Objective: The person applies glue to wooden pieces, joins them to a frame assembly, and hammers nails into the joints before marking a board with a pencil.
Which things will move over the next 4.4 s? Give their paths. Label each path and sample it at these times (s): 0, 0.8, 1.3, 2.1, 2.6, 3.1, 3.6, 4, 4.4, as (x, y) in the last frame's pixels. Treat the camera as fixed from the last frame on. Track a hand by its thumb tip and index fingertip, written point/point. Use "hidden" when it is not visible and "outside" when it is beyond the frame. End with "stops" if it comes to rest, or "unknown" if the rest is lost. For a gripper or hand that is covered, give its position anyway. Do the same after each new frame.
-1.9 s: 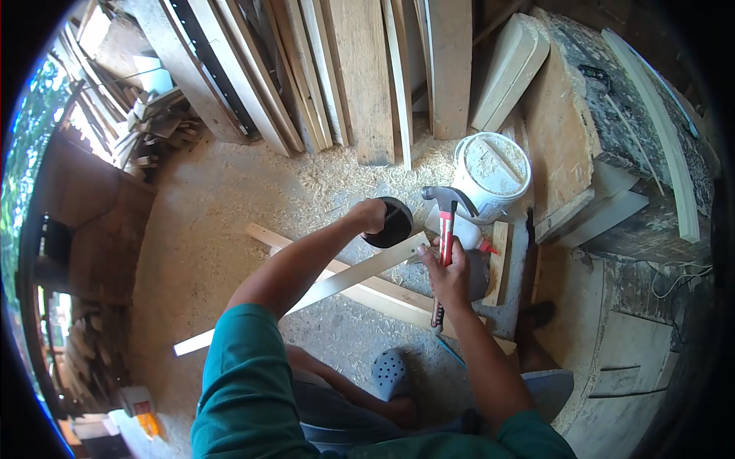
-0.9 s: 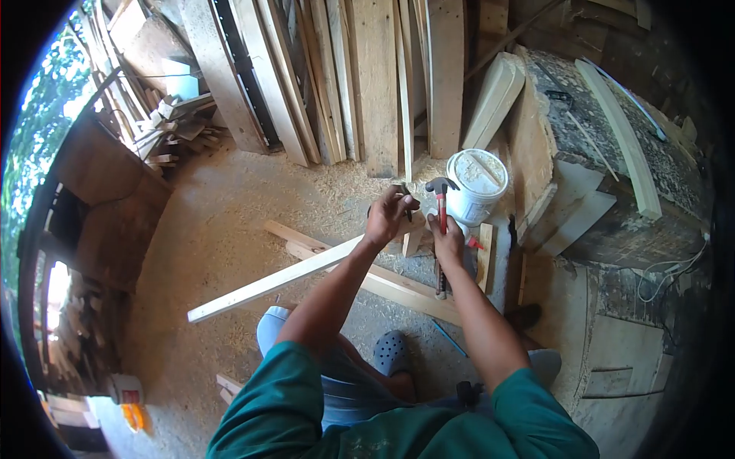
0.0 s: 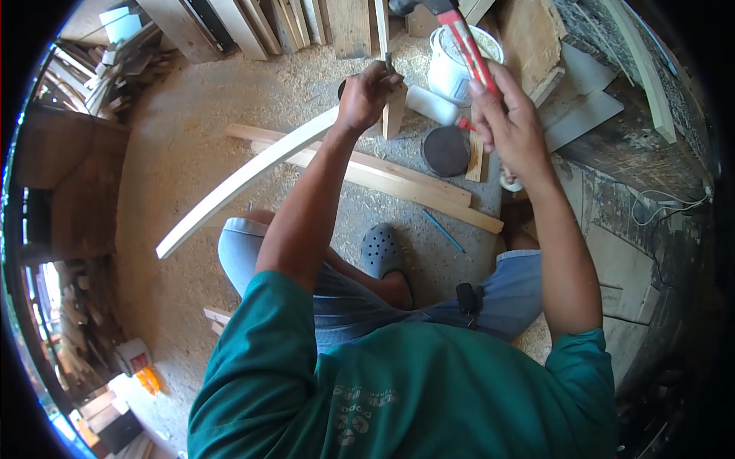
red-handled claw hammer: (478, 69) (495, 39) (490, 39) (499, 59) (540, 53) (539, 96) (472, 82) (369, 123) (282, 143)
dark metal nail punch: (389, 67) (390, 69) (391, 65) (392, 59) (397, 63) (398, 62) (362, 50) (161, 184) (170, 209)
left hand: (397, 78)/(392, 78) (395, 79)/(394, 77) (394, 76)/(392, 75) (400, 70)/(398, 71) (403, 72)/(398, 72) (398, 74)/(397, 71) (372, 63)/(370, 61) (174, 181)/(175, 181) (179, 209)/(180, 206)
right hand: (474, 84)/(465, 77) (485, 43)/(478, 39) (479, 48)/(483, 55) (494, 71)/(496, 81) outside outside (468, 93)/(475, 97) (369, 135)/(385, 136) (286, 159)/(300, 155)

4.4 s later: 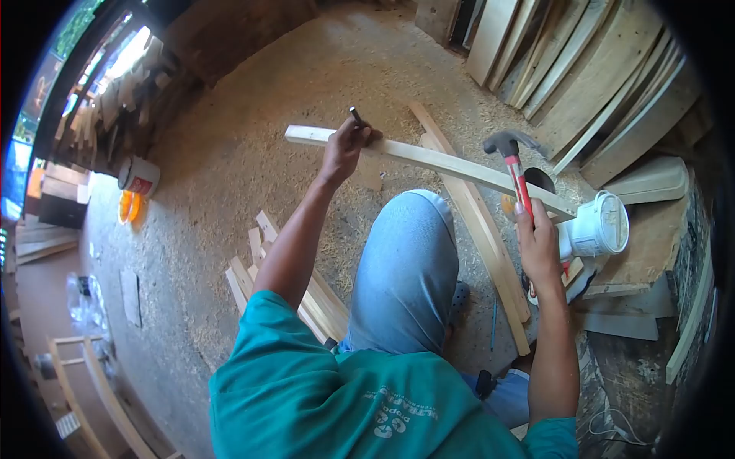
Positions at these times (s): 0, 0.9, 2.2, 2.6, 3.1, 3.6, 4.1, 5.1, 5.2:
red-handled claw hammer: (521, 193) (398, 130) (401, 105) (393, 94) (401, 117) (424, 123) (498, 136) (478, 308) (476, 310)
dark metal nail punch: (357, 119) (380, 124) (374, 115) (378, 116) (381, 117) (382, 119) hidden hidden hidden
wooden frame with two crosspieces: (431, 160) (419, 154) (427, 152) (428, 152) (426, 150) (432, 150) (443, 147) (478, 132) (511, 110)
left hand: (367, 128)/(369, 128) (365, 135)/(365, 134) (361, 130)/(362, 129) (361, 130)/(362, 131) (365, 130)/(365, 130) (372, 130)/(371, 129) (475, 155)/(482, 138) (529, 176)/(508, 144) (557, 161)/(537, 127)
right hand: (520, 207)/(519, 211) (393, 142)/(409, 137) (391, 120)/(409, 129) (377, 104)/(398, 117) (393, 122)/(415, 132) (422, 137)/(437, 143) (473, 142)/(479, 136) (465, 317)/(471, 314) (464, 318)/(472, 316)

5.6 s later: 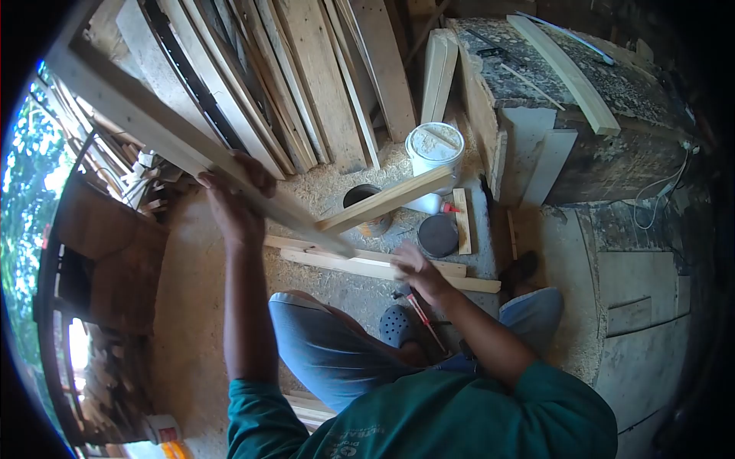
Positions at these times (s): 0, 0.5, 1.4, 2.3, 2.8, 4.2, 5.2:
wooden frame with two crosspieces: (224, 166) (319, 193) (392, 243) (400, 244) (414, 241) (418, 244) (421, 244)
white glue bottle with red nozzle: (425, 203) (425, 203) (425, 203) (415, 198) (429, 178) (554, 168) (506, 230)
left hand: (189, 177)/(241, 155) (269, 202)/(274, 180) (304, 244)/(299, 237) (319, 259)/(317, 243) (325, 253)/(323, 243) stops
right hand: (399, 265)/(402, 242) (501, 170)/(496, 172) (470, 210)/(476, 206) (414, 205)/(413, 189) (426, 186)/(430, 160) (556, 144)/(552, 138) (495, 243)/(509, 212)

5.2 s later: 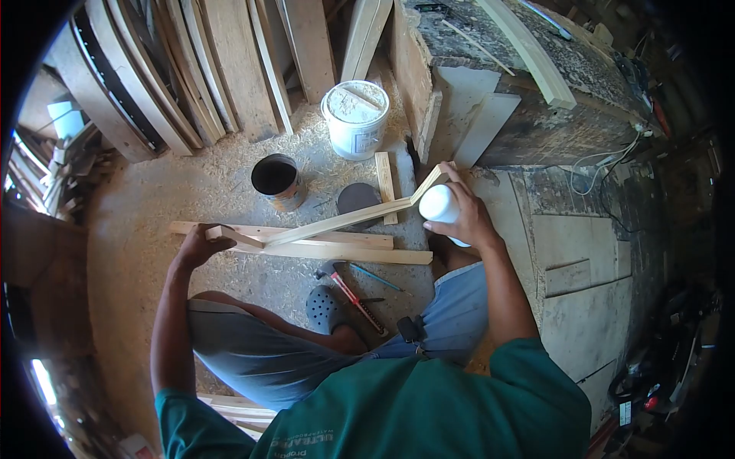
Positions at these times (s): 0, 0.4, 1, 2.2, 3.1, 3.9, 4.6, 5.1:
wooden frame with two crosspieces: (340, 221) (338, 221) (337, 222) (336, 220) (337, 220) (337, 220) (328, 227) (308, 249)
white glue bottle with red nozzle: (441, 207) (454, 200) (428, 210) (485, 121) (490, 126) (497, 127) (463, 98) (254, 123)
left hand: (232, 243)/(232, 233) (232, 243)/(231, 233) (231, 244)/(230, 232) (231, 243)/(230, 230) (232, 244)/(231, 230) (232, 244)/(231, 231) (241, 236)/(237, 224) (261, 241)/(251, 224)
right hand: (428, 222)/(444, 185) (440, 215)/(462, 167) (417, 227)/(436, 184) (503, 98)/(506, 90) (513, 100)/(510, 94) (524, 103)/(519, 97) (515, 75)/(486, 55) (269, 56)/(251, 64)

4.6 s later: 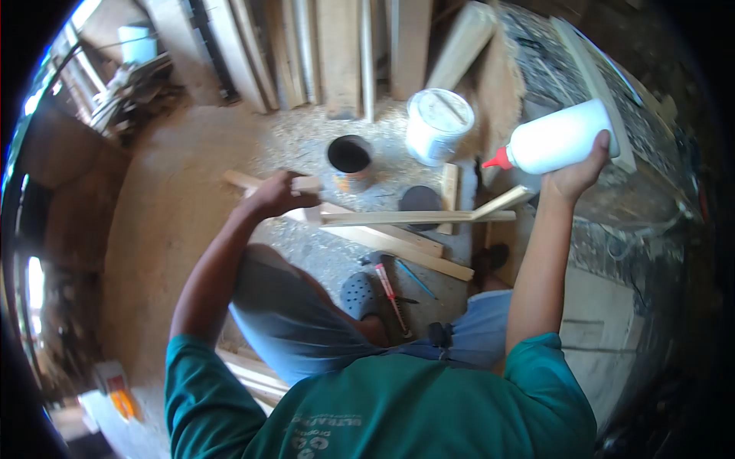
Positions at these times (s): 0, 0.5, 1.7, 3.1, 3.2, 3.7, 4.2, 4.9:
wooden frame with two crosspieces: (400, 217) (377, 236) (372, 234) (434, 191) (444, 195) (439, 213) (433, 218) (408, 227)
white glue bottle with red nozzle: (557, 139) (401, 97) (408, 111) (401, 171) stops
long pale wooden board: (598, 86) (598, 86) (598, 86) (598, 86) (598, 86) (598, 86) (647, 77) (661, 126)
left hand: (313, 201)/(311, 188) (342, 209)/(336, 191) (340, 210)/(335, 195) (304, 214)/(305, 196) (303, 215)/(305, 197) (293, 218)/(293, 196) (295, 217)/(296, 196) (249, 149)/(238, 128)
right hand: (606, 134)/(584, 109) (450, 49)/(411, 45) (456, 69)/(422, 63) (440, 210)/(443, 199) (507, 197)/(509, 190) (613, 158)/(623, 139) (602, 157)/(605, 135) (597, 184)/(590, 177)

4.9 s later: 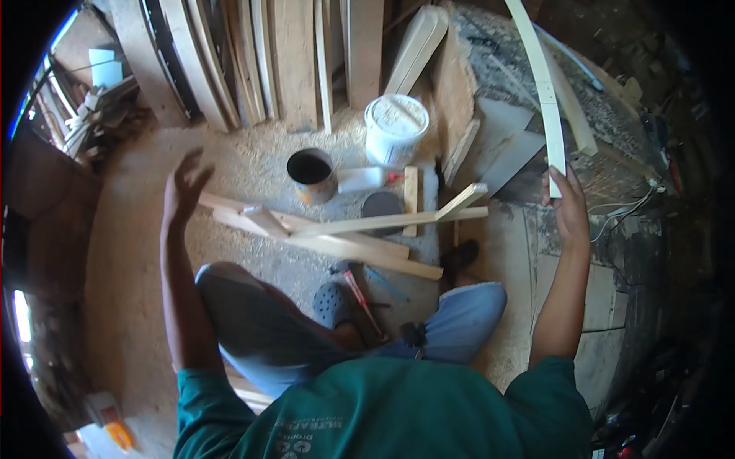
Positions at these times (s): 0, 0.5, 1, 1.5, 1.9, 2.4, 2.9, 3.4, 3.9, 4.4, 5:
long pale wooden board: (542, 80) (262, 194) (224, 205) (236, 191) (243, 178) (239, 178) (236, 179) (248, 171) (342, 109) (381, 183) (396, 184)
blue pencil: (386, 283) (386, 283) (379, 279) (436, 252) (410, 275) (403, 274) (399, 274) (419, 273) (525, 218) (528, 201) (513, 189)
left hand: (210, 169)/(199, 149) (206, 157)/(222, 161) (170, 187)/(190, 186) (189, 182)/(211, 177) (191, 177)/(232, 177) (188, 178)/(226, 178) (183, 182)/(224, 180) (198, 175)/(226, 156) (213, 180)/(223, 170) (234, 195)/(237, 198) (239, 202)/(240, 203)
right hand: (552, 169)/(546, 164) (400, 245)/(390, 236) (391, 295)/(395, 289) (414, 240)/(413, 227) (354, 260)/(362, 253) (349, 257)/(359, 252) (346, 255)/(355, 253) (377, 221)/(374, 195) (497, 196)/(506, 172) (507, 193)/(509, 169) (493, 190)/(490, 171)

